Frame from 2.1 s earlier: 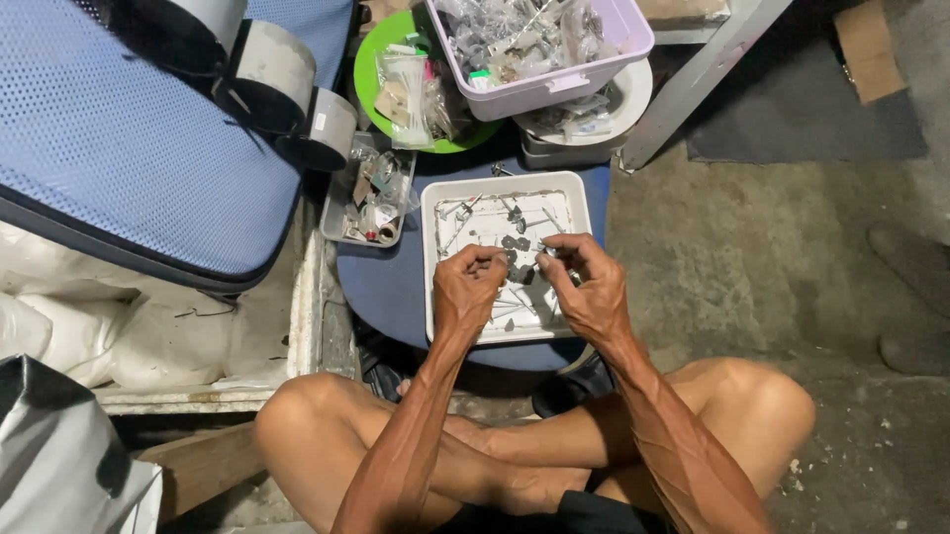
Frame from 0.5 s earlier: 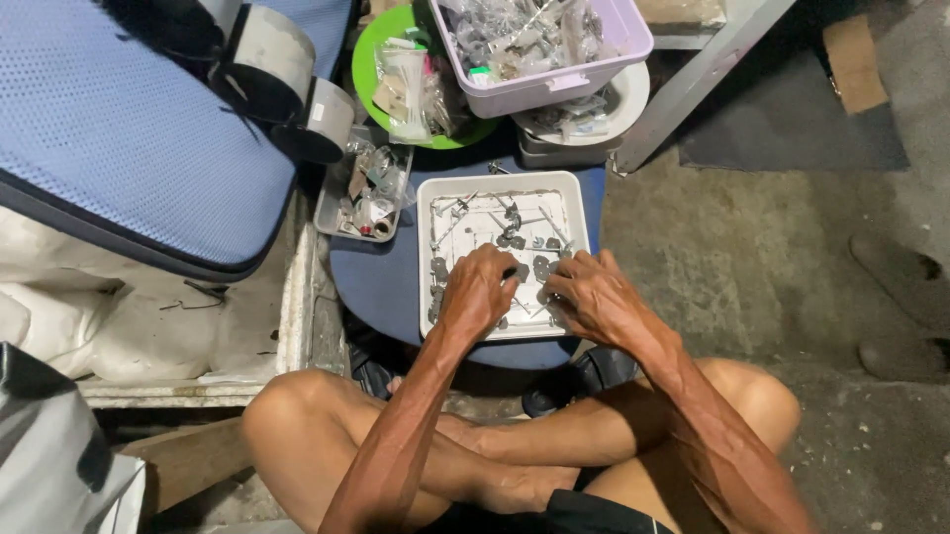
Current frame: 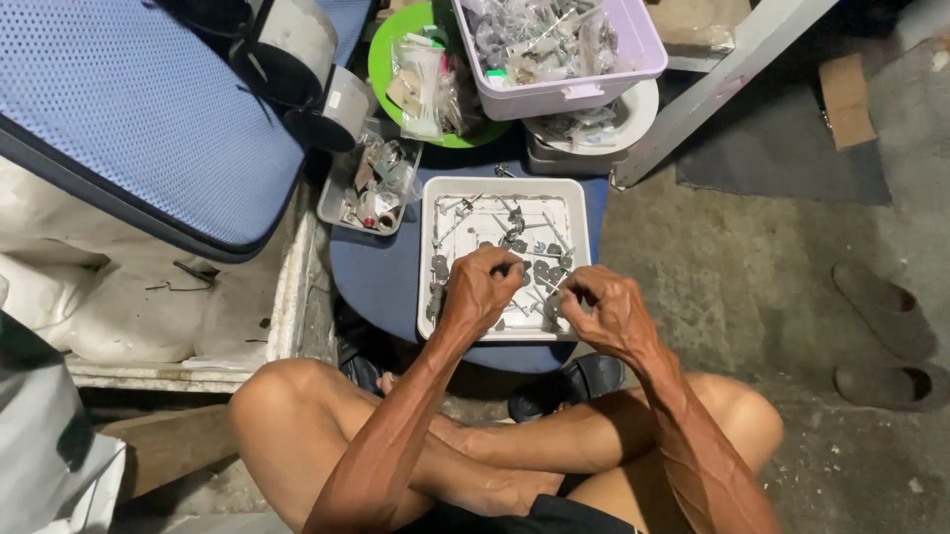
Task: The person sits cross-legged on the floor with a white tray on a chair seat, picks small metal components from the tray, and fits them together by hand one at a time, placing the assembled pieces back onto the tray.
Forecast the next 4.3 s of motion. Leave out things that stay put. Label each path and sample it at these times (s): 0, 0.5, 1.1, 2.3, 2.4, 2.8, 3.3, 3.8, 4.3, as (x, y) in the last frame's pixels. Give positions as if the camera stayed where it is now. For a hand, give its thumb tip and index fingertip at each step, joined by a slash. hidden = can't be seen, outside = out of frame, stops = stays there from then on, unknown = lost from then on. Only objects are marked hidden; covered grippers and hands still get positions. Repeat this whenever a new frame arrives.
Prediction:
metal roofing nail: (558, 292) (536, 278) (518, 242) hidden hidden hidden hidden hidden hidden
metal roofing nail: hidden hidden hidden (542, 271) (537, 272) (513, 241) hidden hidden hidden
dark round washer: hidden hidden hidden (527, 273) (530, 274) (511, 243) hidden hidden hidden
left hand: (519, 270)/(523, 269) (520, 283)/(529, 278) (499, 268)/(509, 258) (522, 278)/(529, 276) (522, 277)/(530, 273) (502, 245)/(507, 235) (535, 285)/(540, 278) (535, 272)/(535, 275) (537, 272)/(541, 268)
right hand: (561, 294)/(564, 301) (541, 286)/(546, 290) (536, 238)/(551, 195) (551, 269)/(548, 258) (545, 276)/(540, 263) (544, 270)/(536, 230) (562, 290)/(558, 289) (569, 284)/(572, 285) (556, 286)/(558, 288)

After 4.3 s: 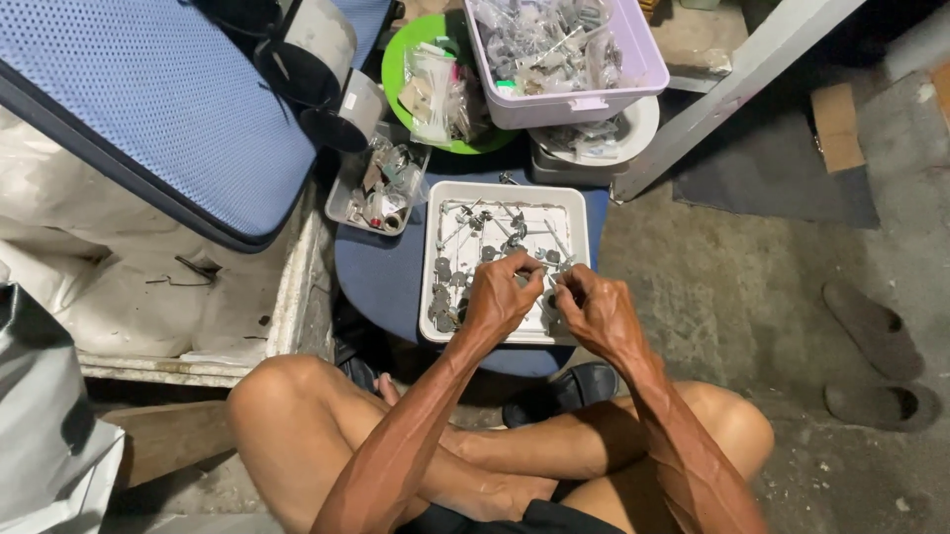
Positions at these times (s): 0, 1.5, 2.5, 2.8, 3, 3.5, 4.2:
left hand: (540, 277)/(544, 273) (507, 275)/(508, 272) (518, 275)/(526, 269) (514, 270)/(525, 264) (492, 268)/(501, 261) (535, 284)/(547, 281) (532, 278)/(535, 272)
right hand: (559, 291)/(561, 293) (559, 313)/(555, 309) (545, 283)/(531, 258) (539, 268)/(531, 254) (545, 289)/(529, 277) (567, 328)/(564, 325) (576, 308)/(564, 297)

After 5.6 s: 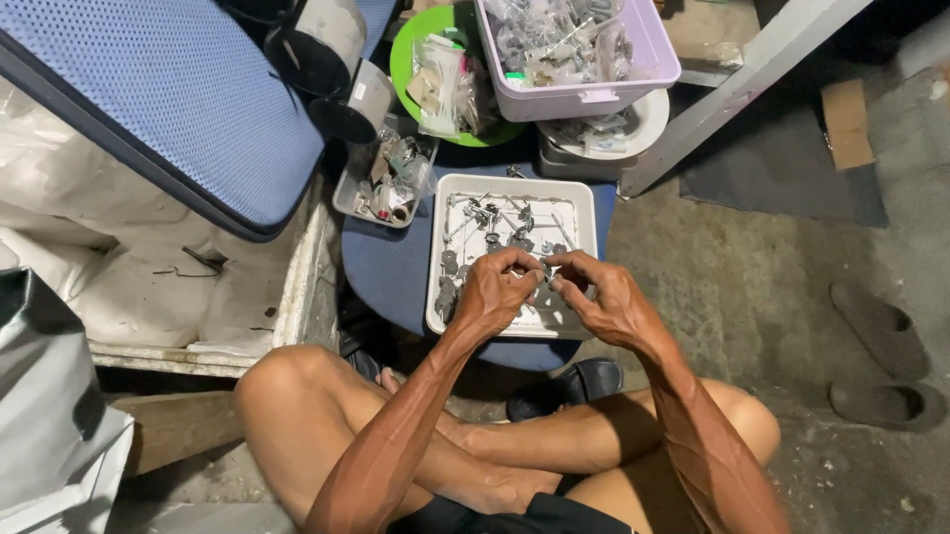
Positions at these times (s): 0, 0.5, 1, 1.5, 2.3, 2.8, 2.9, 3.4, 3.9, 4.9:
metal roofing nail: hidden hidden hidden (572, 293) (544, 277) (520, 234) hidden hidden hidden hidden
metal roofing nail: hidden hidden hidden hidden hidden hidden hidden (493, 269) (610, 258) (598, 261)
left hand: (535, 276)/(542, 269) (466, 243)/(472, 236) (472, 248)/(479, 244) (507, 265)/(509, 262) (532, 267)/(537, 261) (461, 239)/(469, 235) (459, 240)/(466, 237) (461, 249)/(469, 245) (540, 271)/(549, 265) (548, 261)/(552, 264)
right hand: (557, 282)/(544, 262) (536, 260)/(525, 248) (513, 304)/(502, 297) (580, 299)/(566, 282) (548, 287)/(545, 250) (532, 248)/(525, 229) (513, 270)/(499, 260) (505, 274)/(499, 272) (602, 271)/(617, 262) (598, 263)/(610, 249)

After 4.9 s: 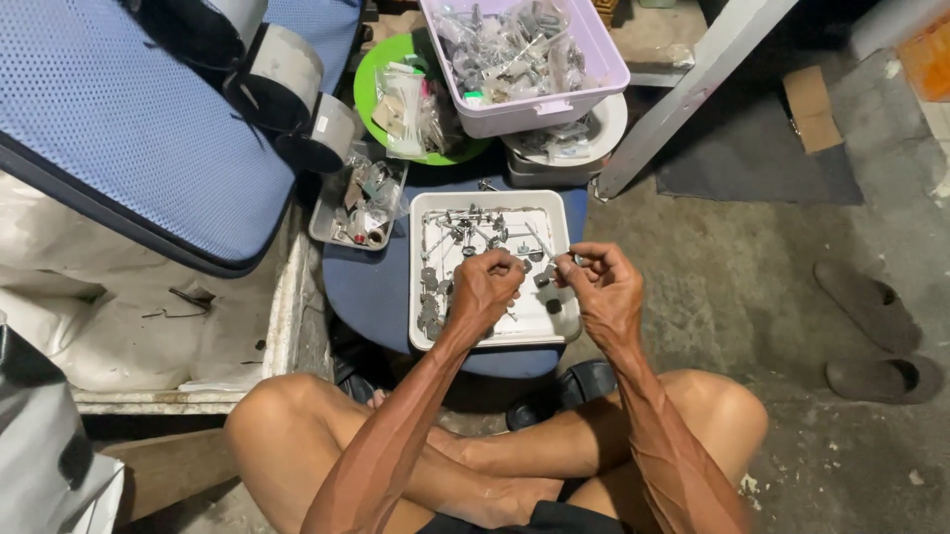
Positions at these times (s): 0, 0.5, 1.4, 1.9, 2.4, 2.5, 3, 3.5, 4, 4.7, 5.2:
metal roofing nail: (564, 263) (529, 269) hidden hidden hidden hidden hidden hidden hidden hidden hidden
metal roofing nail: hidden hidden hidden (484, 259) (522, 251) (527, 252) (520, 279) (512, 286) (506, 273) hidden hidden
left hand: (519, 267)/(523, 269) (517, 271)/(523, 273) (459, 264)/(466, 264) (453, 274)/(460, 274) (493, 281)/(491, 280) (491, 280)/(488, 280) (496, 269)/(499, 267) (495, 273)/(499, 271) (500, 281)/(505, 275) (434, 261)/(443, 252) (541, 313)/(545, 301)
right hand: (564, 264)/(575, 250) (529, 269)/(530, 257) (541, 286)/(537, 276) (492, 265)/(483, 257) (531, 258)/(520, 244) (545, 265)/(535, 252) (528, 286)/(521, 269) (518, 294)/(508, 284) (511, 281)/(511, 254) (467, 278)/(470, 270) (552, 260)/(555, 247)

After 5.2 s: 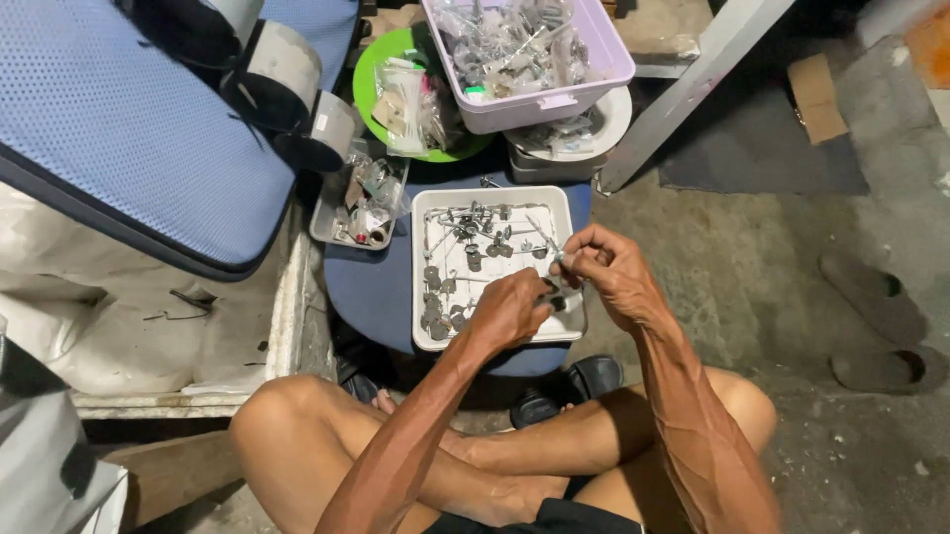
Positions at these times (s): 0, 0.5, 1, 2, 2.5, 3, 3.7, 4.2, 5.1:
metal roofing nail: (560, 258) (576, 271) (585, 286) (541, 300) hidden hidden hidden hidden hidden
metal roofing nail: hidden hidden hidden hidden hidden hidden (540, 265) (524, 267) (502, 260)
dark round washer: hidden hidden hidden hidden hidden hidden hidden (475, 264) (494, 267)
left hand: (547, 313)/(551, 301) (545, 316)/(543, 299) (542, 299)/(547, 297) (527, 287)/(529, 284) (446, 246)/(448, 233) (441, 256)/(448, 250) (469, 270)/(466, 268) (475, 273)/(471, 271) (491, 273)/(492, 267)
right hand: (559, 261)/(562, 247) (581, 273)/(576, 256) (595, 288)/(594, 275) (547, 307)/(543, 295) (523, 250)/(524, 222) (467, 291)/(463, 282) (540, 278)/(545, 267) (523, 273)/(531, 240) (511, 260)/(508, 247)

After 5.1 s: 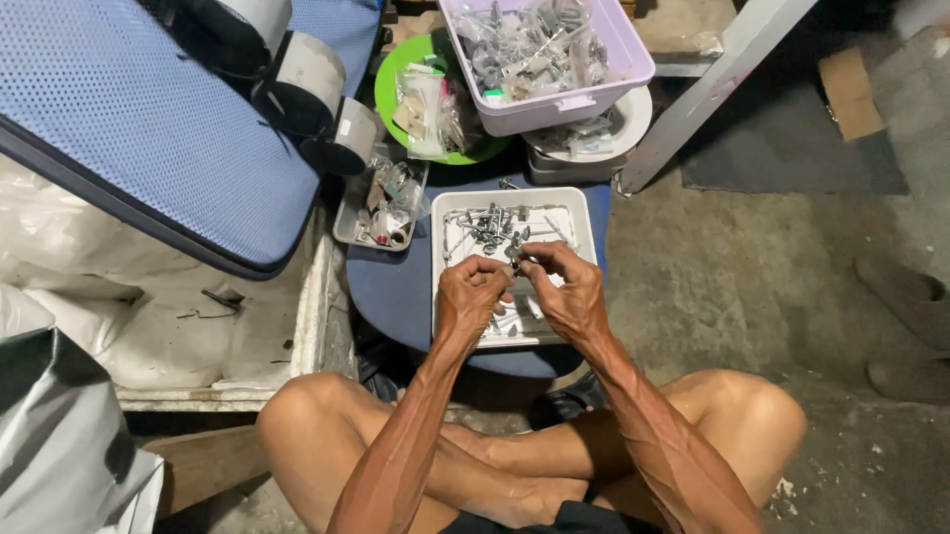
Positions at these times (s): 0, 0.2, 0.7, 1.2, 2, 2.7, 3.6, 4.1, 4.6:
metal roofing nail: hidden hidden hidden hidden (542, 247) (616, 249) (550, 294) (530, 254) hidden
dark round washer: hidden hidden hidden hidden hidden (573, 256) (546, 268) (527, 251) hidden
left hand: (507, 276)/(508, 270) (514, 280)/(511, 275) (515, 278)/(510, 274) (520, 281)/(517, 274) (479, 249)/(488, 242) (569, 273)/(569, 275) (540, 274)/(543, 266) (484, 266)/(490, 264) (521, 252)/(527, 250)
right hand: (527, 263)/(524, 250) (526, 265)/(521, 252) (532, 268)/(528, 256) (523, 276)/(512, 263) (551, 258)/(545, 252) (611, 266)/(617, 245) (561, 295)/(555, 281) (534, 263)/(539, 221) (508, 324)/(504, 318)

